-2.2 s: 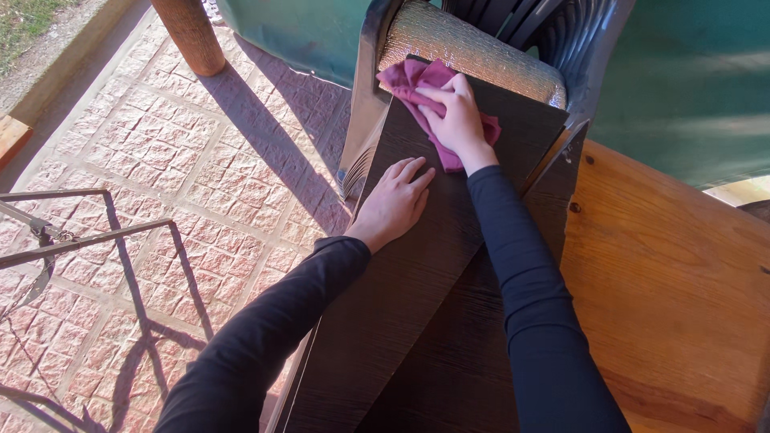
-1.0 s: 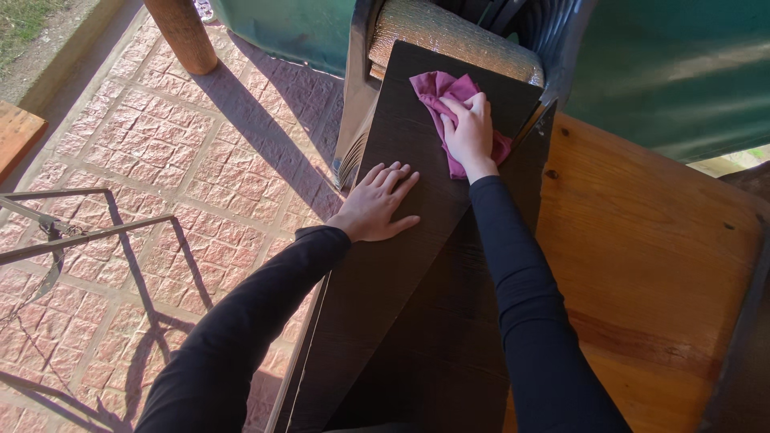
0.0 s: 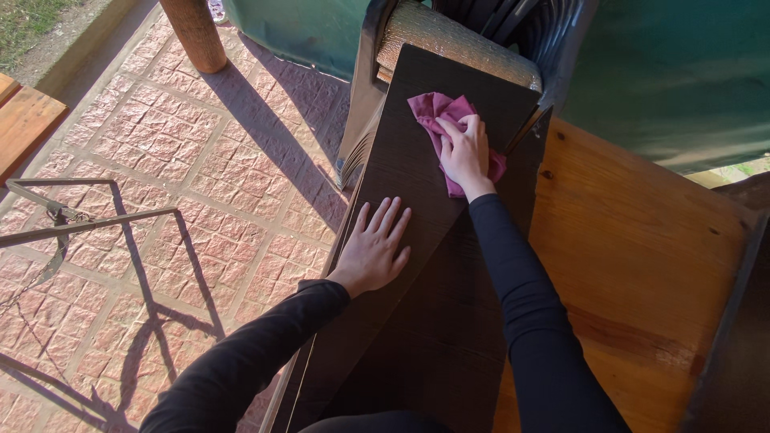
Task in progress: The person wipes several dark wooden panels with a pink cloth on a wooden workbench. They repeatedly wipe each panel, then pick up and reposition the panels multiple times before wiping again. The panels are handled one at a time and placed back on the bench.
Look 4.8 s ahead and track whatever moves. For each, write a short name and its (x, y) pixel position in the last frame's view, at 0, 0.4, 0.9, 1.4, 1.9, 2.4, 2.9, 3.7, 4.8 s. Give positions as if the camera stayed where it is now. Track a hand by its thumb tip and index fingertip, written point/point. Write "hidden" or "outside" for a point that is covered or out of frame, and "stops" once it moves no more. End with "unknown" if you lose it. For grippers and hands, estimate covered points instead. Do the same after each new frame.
pink cloth: (454, 140) (411, 181) (408, 191) (413, 180) (416, 181) (384, 235) (347, 295) (375, 266) (327, 376)
left hand: (409, 252)/(411, 212) (408, 257)/(408, 217) (399, 285)/(399, 239) (394, 300)/(392, 255) (358, 357)/(364, 325) (336, 363)/(349, 345) (336, 359)/(347, 347) (308, 374)/(304, 347) (286, 364)/(290, 331)
right hand: (443, 138)/(437, 121) (405, 183)/(392, 165) (399, 192)/(387, 176) (401, 180)/(391, 163) (404, 179)/(395, 160) (373, 237)/(360, 221) (340, 301)/(326, 287) (363, 265)/(354, 248) (304, 388)/(282, 371)

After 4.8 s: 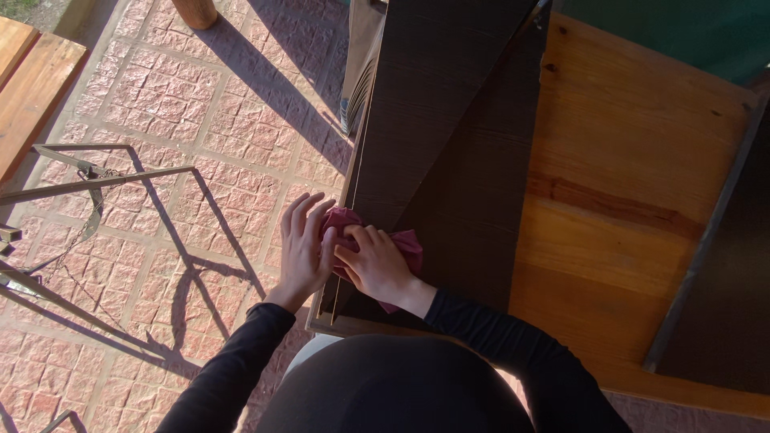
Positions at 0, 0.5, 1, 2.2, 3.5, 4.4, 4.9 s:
pink cloth: (367, 250) (425, 269) (667, 293) (644, 313) outside stops
left hand: (334, 229)/(334, 202) (380, 232)/(379, 206) (565, 277)/(562, 248) (626, 304)/(631, 285) outside (620, 313)/(618, 287) (608, 316)/(609, 287)
right hand: (348, 264)/(329, 245) (418, 275)/(408, 256) (662, 284)/(677, 265) (641, 301)/(646, 283) outside (641, 319)/(647, 300) (604, 315)/(613, 291)

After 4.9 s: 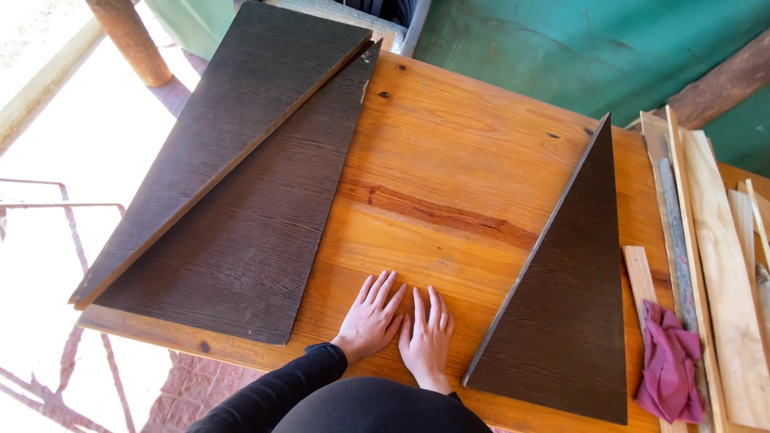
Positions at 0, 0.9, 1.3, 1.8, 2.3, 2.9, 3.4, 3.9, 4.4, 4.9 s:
dark triangular wooden panel: (231, 117) (231, 117) (253, 127) (255, 126) (257, 123) (250, 120) (352, 104) (486, 170) (498, 193) (504, 194)
left hand: (403, 316)/(405, 285) (216, 96)/(195, 73) (224, 83)/(210, 94) (221, 79)/(205, 86) (231, 72)/(224, 73) (216, 71)/(212, 72) (315, 72)/(311, 75) (456, 139)/(447, 141) (476, 156)/(467, 156) (483, 157)/(474, 157)
right hand: (407, 317)/(415, 291) (287, 115)/(309, 109) (295, 105)/(315, 111) (292, 104)/(313, 110) (298, 101)/(313, 113) (280, 114)/(304, 107) (387, 126)/(409, 112) (521, 195)/(542, 181) (531, 209)/(549, 198) (540, 206)/(553, 195)

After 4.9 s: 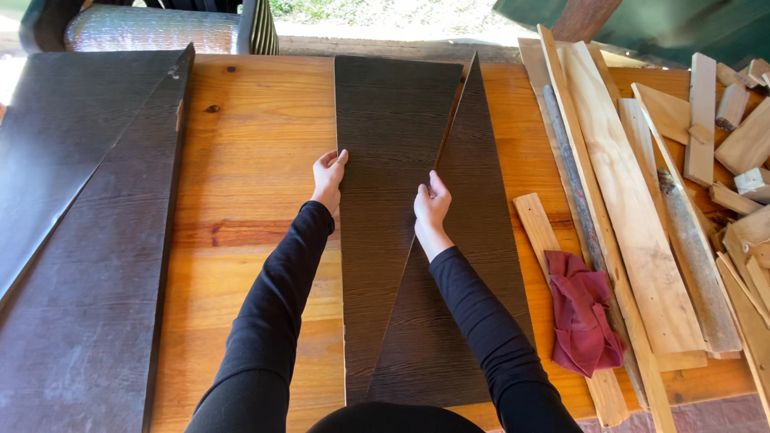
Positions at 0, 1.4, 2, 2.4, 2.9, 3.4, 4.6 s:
pink cloth: (582, 314) (582, 314) (582, 314) (582, 314) (582, 314) (592, 307) (477, 318)
dark triangular wooden panel: (385, 180) (401, 164) stops
left hand: (346, 148)/(341, 149) (375, 154)/(346, 133) (389, 327)/(391, 294) (389, 326)/(391, 293) (388, 327)/(391, 293) (486, 350)/(480, 316) (420, 312)/(418, 284)
right hand: (422, 185)/(434, 168) (492, 187)/(516, 171) (394, 321)/(391, 288) (394, 322)/(390, 288) (394, 323)/(391, 291) (549, 295)/(579, 271) (470, 313)/(471, 287)

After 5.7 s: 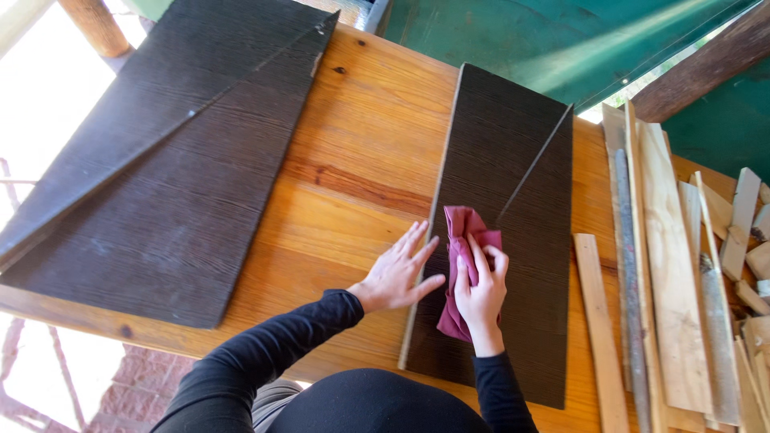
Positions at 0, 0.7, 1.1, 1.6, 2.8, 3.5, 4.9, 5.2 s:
pink cloth: (469, 271) (257, 130) (291, 74) (326, 44) (332, 38) (300, 53) (281, 77) (251, 105)
left hand: (445, 282)/(438, 240) (231, 156)/(229, 121) (284, 124)/(287, 93) (281, 113)/(286, 81) (278, 112)/(275, 97) (250, 154)/(254, 132) (212, 191)/(227, 164) (213, 202)/(227, 171)
right hand: (460, 258)/(470, 238) (255, 124)/(252, 100) (286, 70)/(287, 50) (316, 36)/(324, 31) (318, 29)/(328, 24) (286, 49)/(294, 41) (264, 71)/(269, 60) (241, 110)/(242, 98)

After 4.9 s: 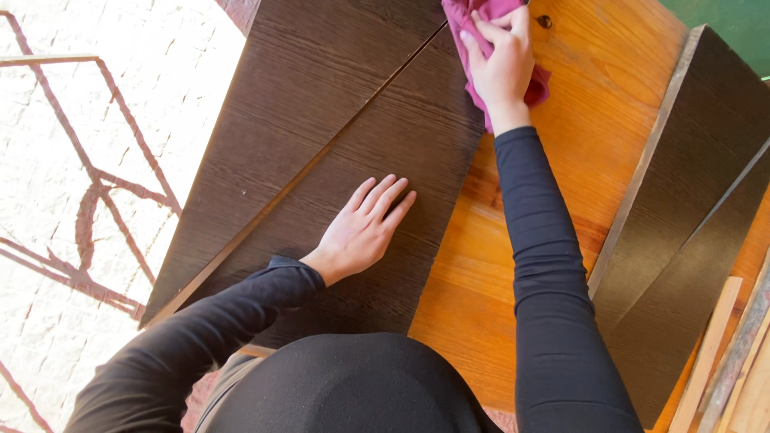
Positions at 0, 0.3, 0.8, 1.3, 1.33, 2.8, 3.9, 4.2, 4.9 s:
pink cloth: (496, 55) (454, 106) (466, 92) (434, 146) (440, 136) (408, 222) (333, 259) (362, 210) (317, 266)
left hand: (390, 224)/(414, 194) (387, 233)/(411, 200) (389, 237)/(410, 206) (389, 238)/(407, 211) (389, 243)/(405, 215) (335, 321)/(346, 307) (302, 354)/(317, 348) (291, 369)/(307, 362) (279, 374)/(301, 369)
right hand: (463, 30)/(475, 11) (429, 103)/(434, 85) (442, 86)/(449, 67) (407, 144)/(410, 125) (411, 134)/(415, 115) (383, 221)/(386, 205) (312, 269)/(302, 253) (334, 206)/(336, 189) (288, 276)/(281, 262)

